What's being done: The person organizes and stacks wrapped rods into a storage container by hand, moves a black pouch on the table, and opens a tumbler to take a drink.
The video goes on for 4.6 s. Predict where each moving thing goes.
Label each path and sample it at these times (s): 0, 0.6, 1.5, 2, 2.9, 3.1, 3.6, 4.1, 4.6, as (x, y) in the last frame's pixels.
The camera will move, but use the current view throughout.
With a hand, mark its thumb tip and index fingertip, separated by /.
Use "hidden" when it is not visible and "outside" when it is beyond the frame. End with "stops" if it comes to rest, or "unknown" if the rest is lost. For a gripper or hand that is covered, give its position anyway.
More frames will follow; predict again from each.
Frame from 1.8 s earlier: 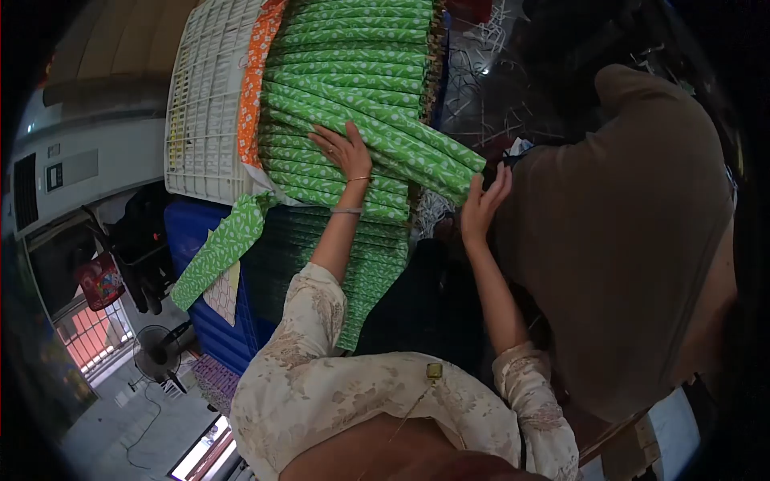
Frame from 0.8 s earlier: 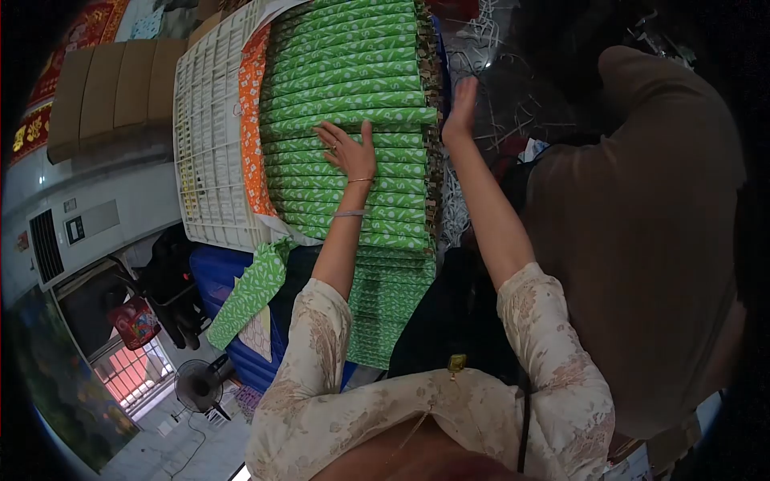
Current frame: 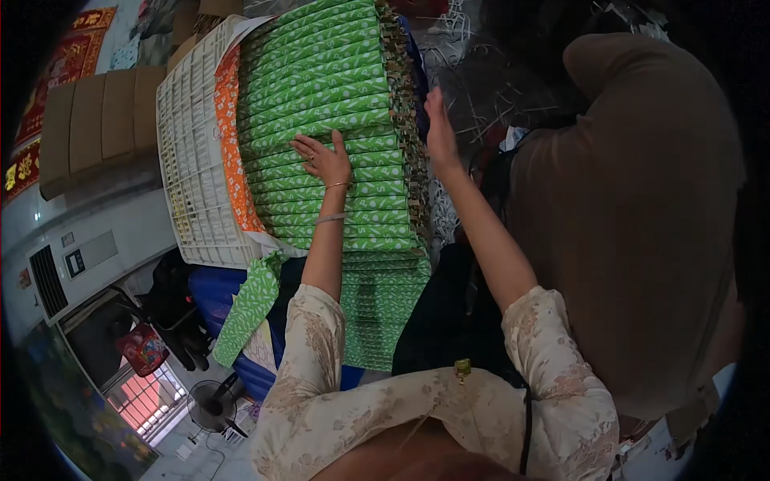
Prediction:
black pouch with strap: hidden hidden (670, 392) (676, 374) (602, 466) (588, 466) (584, 461) (584, 448) (583, 453)
right hand: (426, 110)/(421, 104) (510, 397)/(507, 371) (584, 426)/(588, 416) (590, 420)/(592, 411) (590, 450)/(591, 438) (572, 456)/(572, 451) (563, 456)/(568, 453) stops

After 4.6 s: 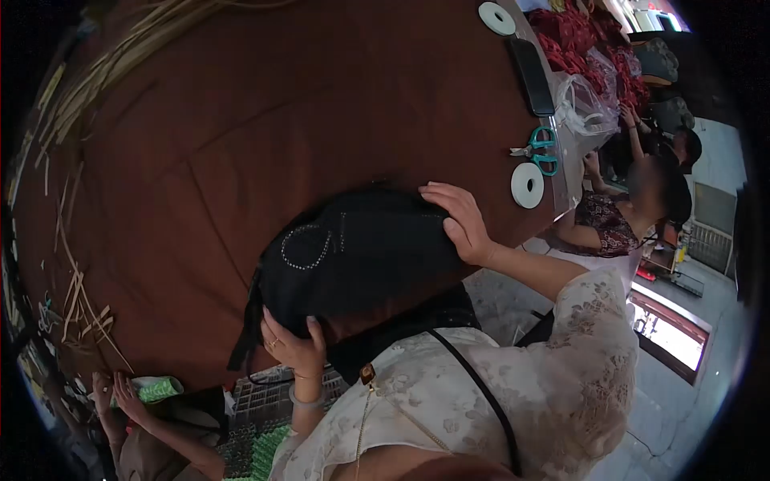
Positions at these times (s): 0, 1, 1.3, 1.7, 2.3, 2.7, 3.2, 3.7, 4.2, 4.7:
black pouch with strap: (357, 253) (360, 262) (349, 240) (367, 291) (351, 267) (325, 222) (355, 262) (366, 260) (340, 245) (339, 253)
left hand: (307, 315)/(262, 309) (266, 312)/(243, 300) (251, 258)/(235, 244) (204, 331)/(193, 322) (303, 316)/(257, 276) (245, 295)/(249, 282) (294, 333)/(295, 329) (293, 336)/(282, 331) (265, 306)/(248, 288) (305, 328)/(262, 326)
right hand: (446, 220)/(428, 197) (449, 196)/(431, 183) (456, 182)/(441, 164) (495, 198)/(487, 175) (430, 252)/(440, 218) (422, 198)/(424, 173) (446, 235)/(432, 230) (457, 254)/(459, 237) (424, 246)/(420, 206) outside

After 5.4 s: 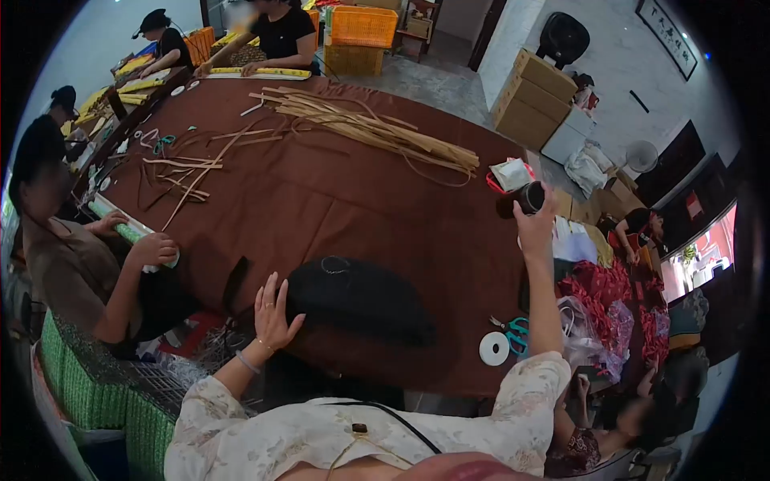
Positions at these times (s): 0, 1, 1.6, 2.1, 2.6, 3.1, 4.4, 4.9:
black tumbler: (517, 202) (436, 295) (436, 295) (436, 295) (442, 288) (398, 367) (279, 362) (273, 367)
round tumbler lid: (533, 196) (460, 276) (460, 276) (460, 276) (469, 269) (467, 349) (274, 346) (267, 355)
right hand: (519, 203)/(544, 184) (574, 415)/(610, 339) (604, 403)/(635, 357) (568, 373)/(603, 330) (447, 273)/(479, 248) (420, 365)/(500, 316) (284, 368)/(270, 309) (277, 385)/(254, 319)

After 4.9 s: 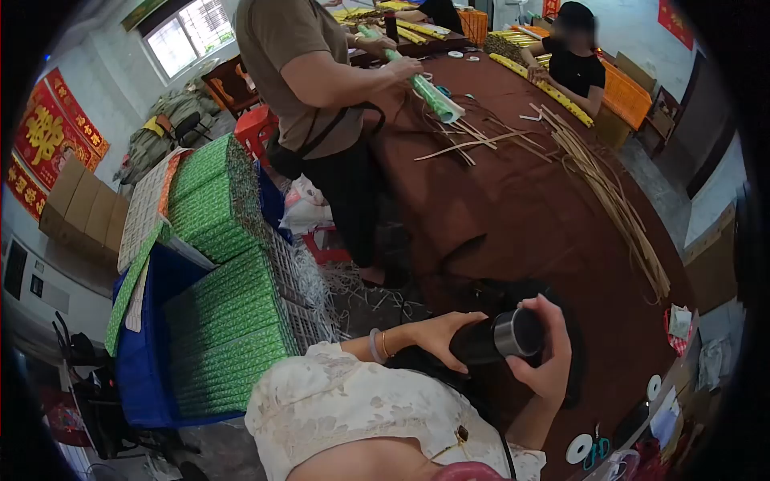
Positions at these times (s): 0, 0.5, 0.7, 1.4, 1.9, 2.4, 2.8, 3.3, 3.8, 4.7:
black tumbler: (484, 342) (485, 340) (487, 335) (488, 339) (461, 309) (514, 317) (532, 359) (526, 410) (546, 412) (578, 419)
round tumbler lid: (522, 333) (525, 334) (525, 328) (603, 326) (615, 368) (605, 364) stops
left hand: (463, 373)/(490, 325) (464, 371)/(491, 327) (466, 371)/(491, 325) (475, 375)/(505, 328) (469, 345)/(484, 299) (504, 353)/(526, 288) (528, 367)/(555, 303) (524, 405)/(564, 338) (557, 379)/(588, 329) (615, 364)/(641, 334)
right hand: (506, 360)/(536, 300) (504, 360)/(544, 301) (509, 354)/(545, 297) (626, 344)/(614, 297) (614, 359)/(626, 361) (597, 357)/(614, 365) (597, 357)/(614, 365) unknown

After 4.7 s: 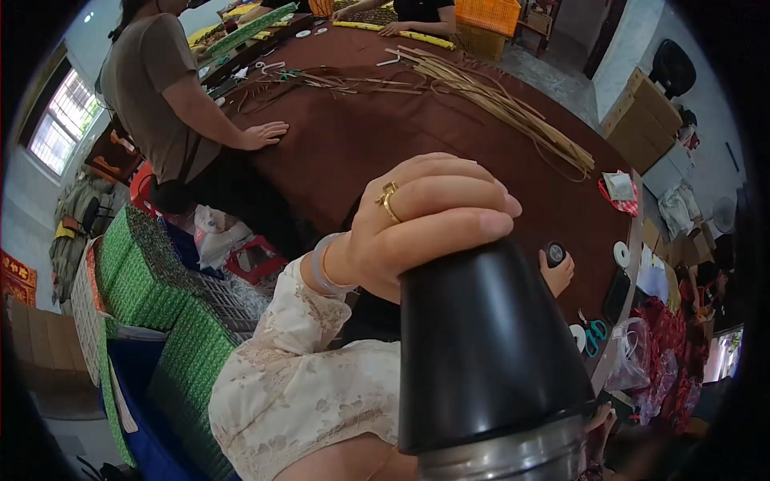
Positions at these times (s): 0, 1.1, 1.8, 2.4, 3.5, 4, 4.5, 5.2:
black tumbler: (490, 343) (497, 341) (511, 340) (510, 339) (506, 345) (503, 341) (478, 315) (466, 298)
left hand: (505, 262)/(508, 216) (517, 250)/(522, 194) (533, 236)/(545, 182) (532, 228)/(545, 180) (548, 225)/(574, 177) (531, 221)/(555, 174) (465, 310)/(487, 218) (454, 332)/(460, 273)

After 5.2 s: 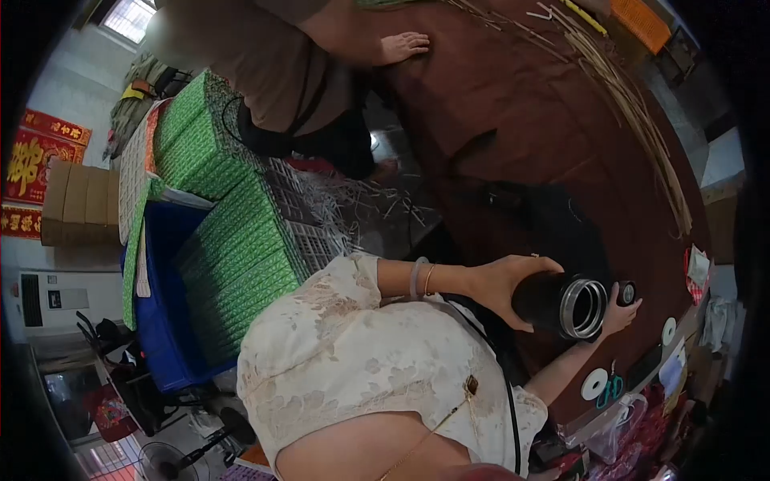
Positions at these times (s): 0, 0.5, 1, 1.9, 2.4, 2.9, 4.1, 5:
black tumbler: (555, 303) (541, 280) (537, 278) (527, 287) (527, 288) (527, 286) (611, 333) (643, 377)
left hand: (525, 329)/(562, 274) (524, 306)/(546, 257) (522, 304)/(542, 257) (514, 306)/(538, 265) (512, 306)/(537, 265) (513, 307)/(538, 264) (616, 278)/(639, 214) (680, 279)/(715, 234)

